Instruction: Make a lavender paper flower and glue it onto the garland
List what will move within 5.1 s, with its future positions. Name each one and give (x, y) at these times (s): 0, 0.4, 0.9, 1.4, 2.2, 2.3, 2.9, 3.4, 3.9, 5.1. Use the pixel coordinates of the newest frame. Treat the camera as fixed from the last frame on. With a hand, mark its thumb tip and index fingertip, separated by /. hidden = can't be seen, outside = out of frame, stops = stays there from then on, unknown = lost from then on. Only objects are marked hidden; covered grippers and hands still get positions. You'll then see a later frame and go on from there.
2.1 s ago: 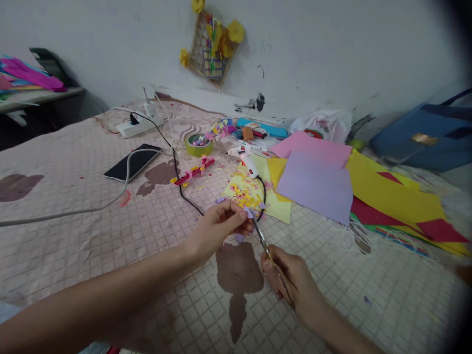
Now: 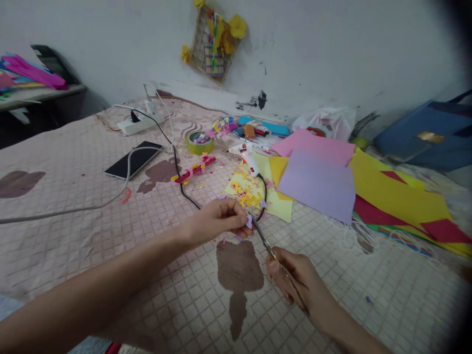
gold-handled scissors: (275, 259) (276, 259) (281, 259) (284, 261) (284, 249) (285, 245) (280, 243) (280, 244) (284, 240) (286, 239)
small lavender paper piece: (249, 221) (246, 221) (247, 223) (247, 227) (252, 231) (254, 234) (262, 255) (263, 259) (264, 240) (261, 230)
left hand: (253, 221)/(246, 224) (251, 219)/(245, 222) (253, 223)/(246, 227) (250, 226)/(245, 228) (254, 230)/(250, 233) (256, 233)/(252, 236) (269, 257)/(260, 258) (271, 260)/(261, 260) (268, 241)/(260, 245) (264, 230)/(257, 234)
right hand: (266, 260)/(278, 283) (265, 259)/(280, 281) (275, 258)/(278, 280) (278, 263)/(289, 284) (281, 247)/(274, 269) (277, 244)/(272, 261) (264, 255)/(264, 257) (265, 254)/(268, 261) (268, 246)/(268, 254) (279, 236)/(273, 255)

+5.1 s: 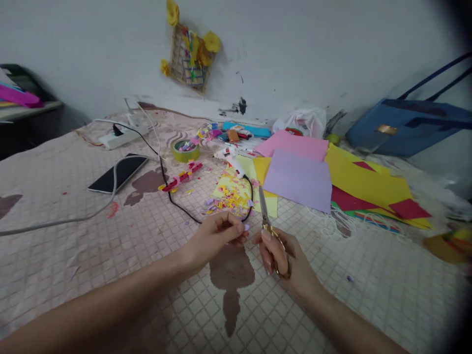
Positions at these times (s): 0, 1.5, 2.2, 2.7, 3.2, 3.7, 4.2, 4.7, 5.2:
gold-handled scissors: (268, 232) (252, 245) (261, 244) (263, 245) (262, 245) (262, 246) (262, 246) (290, 220) (297, 216)
small lavender paper piece: (246, 227) (243, 210) (242, 211) (241, 211) (241, 211) (240, 211) (240, 211) (222, 202) (222, 206)
left hand: (248, 226)/(242, 231) (239, 209)/(239, 215) (239, 210)/(237, 215) (239, 210)/(235, 216) (240, 210)/(235, 216) (239, 210)/(235, 216) (239, 211)/(235, 216) (221, 202)/(216, 205) (221, 205)/(220, 210)
right hand: (261, 231)/(258, 249) (247, 245)/(251, 265) (258, 244)/(263, 264) (258, 246)/(267, 266) (257, 247)/(268, 267) (256, 248)/(269, 267) (257, 247)/(269, 268) (283, 222)/(296, 231) (292, 222)/(303, 225)

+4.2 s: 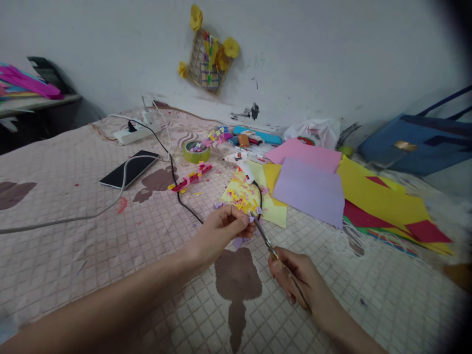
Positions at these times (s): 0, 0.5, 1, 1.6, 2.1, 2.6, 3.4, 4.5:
gold-handled scissors: (277, 259) (302, 232) (308, 229) (307, 231) (304, 228) (303, 228) (300, 224) (295, 219)
small lavender paper piece: (251, 218) (231, 207) (231, 211) (217, 207) (217, 207) (217, 207) (217, 207) hidden
left hand: (254, 220)/(247, 223) (233, 207)/(227, 210) (232, 210)/(231, 215) (216, 200)/(214, 205) (209, 200)/(212, 205) (205, 202)/(200, 213) (197, 186)/(201, 188) (210, 203)/(216, 202)
right hand: (269, 259)/(280, 282) (294, 234)/(306, 244) (302, 234)/(313, 238) (299, 235)/(313, 241) (299, 236)/(311, 241) (301, 237)/(306, 237) (303, 227)/(301, 223) (230, 218)/(221, 215)

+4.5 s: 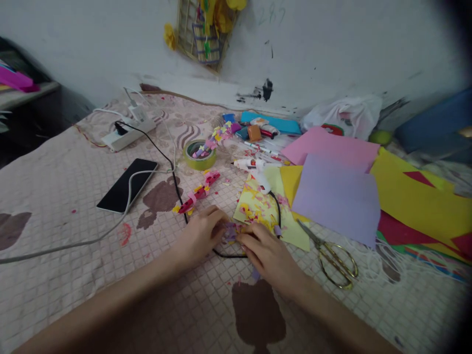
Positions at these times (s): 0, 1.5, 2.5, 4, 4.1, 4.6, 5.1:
gold-handled scissors: (328, 254) (328, 254) (328, 254) (328, 254) (328, 254) (323, 248) (336, 246)
small lavender paper piece: hidden (231, 229) (235, 226) (262, 248) (265, 250) (272, 250) (268, 256)
left hand: (222, 228)/(228, 227) (224, 226)/(228, 225) (237, 228)/(233, 232) (260, 247)/(260, 244) (264, 250)/(262, 242) (277, 254)/(267, 257) (271, 262)/(263, 265)
right hand: (247, 247)/(236, 243) (244, 229)/(236, 229) (237, 233)/(238, 230) (266, 247)/(265, 251) (269, 248)/(268, 253) (322, 246)/(320, 245) (341, 256)/(345, 254)

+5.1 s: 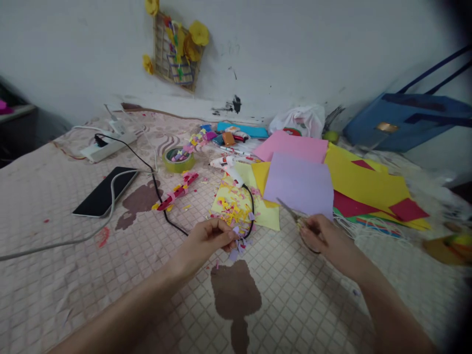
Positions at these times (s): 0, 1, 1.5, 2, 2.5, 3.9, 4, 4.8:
gold-handled scissors: (302, 224) (267, 246) (251, 263) stops
small lavender paper piece: (236, 231) (237, 246) (229, 234) stops
left hand: (238, 235)/(233, 240) (240, 247)/(236, 252) (230, 234)/(229, 239) stops
right hand: (303, 229)/(307, 228) (255, 252)/(249, 262) (241, 271)/(254, 289) (238, 273)/(246, 291) (237, 271)/(247, 289) (237, 270)/(249, 287) stops

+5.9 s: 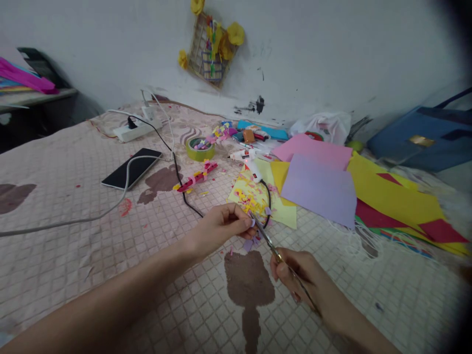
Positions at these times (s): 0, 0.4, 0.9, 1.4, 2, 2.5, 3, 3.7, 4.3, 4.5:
gold-handled scissors: (280, 259) (280, 259) (281, 258) (282, 257) (286, 261) (286, 262) (286, 262) (301, 233) (327, 225) (330, 223)
small lavender paper piece: (252, 220) (252, 221) (253, 221) (252, 223) (251, 224) (251, 226) (250, 227) (252, 228) (254, 226) (258, 232)
left hand: (256, 222)/(249, 226) (256, 224)/(249, 228) (256, 223)/(251, 227) (254, 223)/(248, 226) (254, 224)/(250, 227) (254, 227)/(248, 228) (253, 227)/(247, 228) (254, 228)/(251, 232) (254, 225)/(253, 229) (259, 232)/(258, 236)
right hand: (274, 262)/(281, 283) (270, 263)/(284, 284) (272, 263)/(285, 283) (270, 263)/(286, 281) (282, 264)/(287, 285) (284, 268)/(293, 286) (284, 269)/(293, 287) (292, 237)/(303, 251) (311, 220)/(304, 218) (269, 238)/(262, 233)

